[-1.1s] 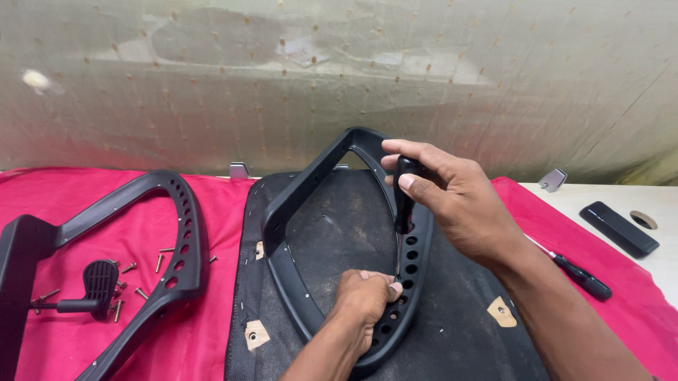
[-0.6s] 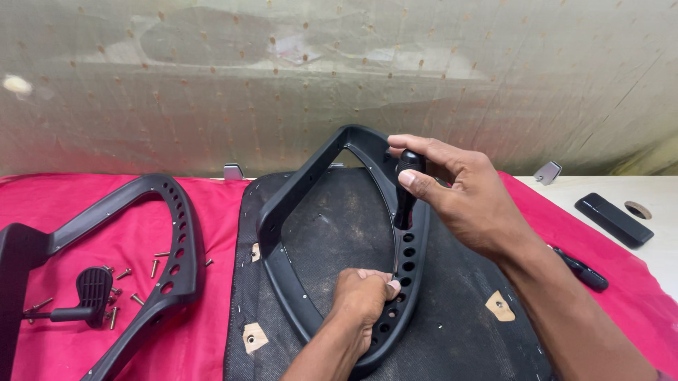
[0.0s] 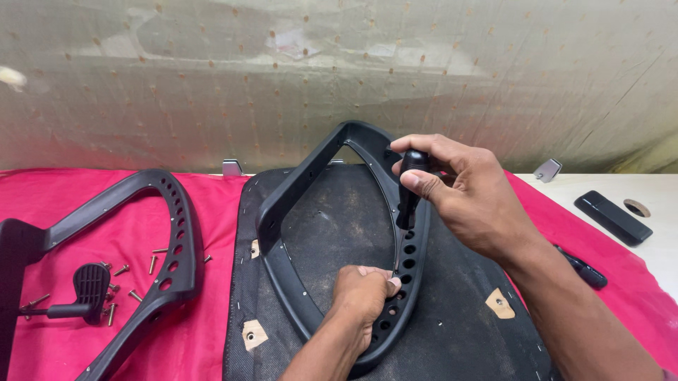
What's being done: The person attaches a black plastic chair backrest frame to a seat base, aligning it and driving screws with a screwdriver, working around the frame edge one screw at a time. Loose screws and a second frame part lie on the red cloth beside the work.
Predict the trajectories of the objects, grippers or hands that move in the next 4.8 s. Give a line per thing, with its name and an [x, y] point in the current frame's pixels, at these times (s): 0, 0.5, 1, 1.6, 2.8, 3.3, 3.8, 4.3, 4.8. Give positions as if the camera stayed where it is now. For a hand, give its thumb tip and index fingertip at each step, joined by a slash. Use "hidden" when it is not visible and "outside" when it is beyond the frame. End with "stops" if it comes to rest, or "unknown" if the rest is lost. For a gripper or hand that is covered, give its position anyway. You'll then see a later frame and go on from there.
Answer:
black plastic chair frame with holes: [344, 241] [345, 242] [347, 243] [340, 248] [331, 266] stops
screwdriver with thick black handle: [407, 206] [405, 206] [407, 207] [408, 209] [421, 188] [416, 191] [413, 190] [409, 190] [423, 193]
left hand: [396, 283]/[401, 279] [397, 280]/[400, 280] [416, 288]/[390, 299] [429, 304]/[390, 291] [391, 245]/[394, 249] [389, 253]/[391, 260] [388, 252]/[393, 257] [388, 254]/[394, 256] [381, 251]/[390, 255]
right hand: [402, 178]/[394, 149] [404, 173]/[394, 142] [408, 171]/[394, 141] [390, 187]/[400, 146] [412, 182]/[434, 115] [405, 185]/[429, 123] [402, 187]/[418, 126] [400, 187]/[403, 131] [424, 189]/[430, 132]

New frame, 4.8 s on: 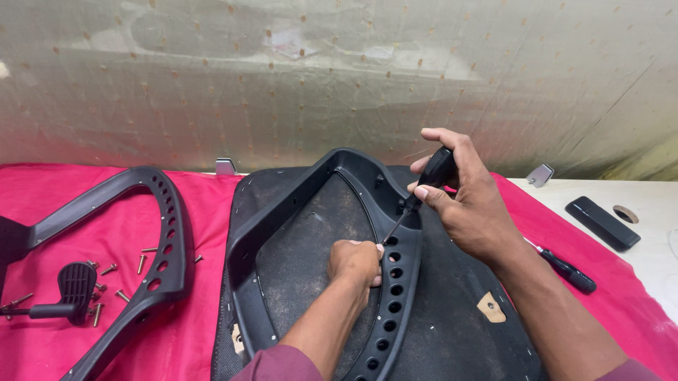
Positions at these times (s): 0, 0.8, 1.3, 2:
screwdriver with thick black handle: [416, 195] [396, 193] stops
left hand: [374, 252]/[382, 257] [375, 249]/[383, 256] [386, 259]/[387, 264] [382, 259]/[384, 259]
right hand: [417, 191]/[424, 133] [381, 184]/[385, 130] [381, 165]/[393, 134] [398, 157]/[395, 132]

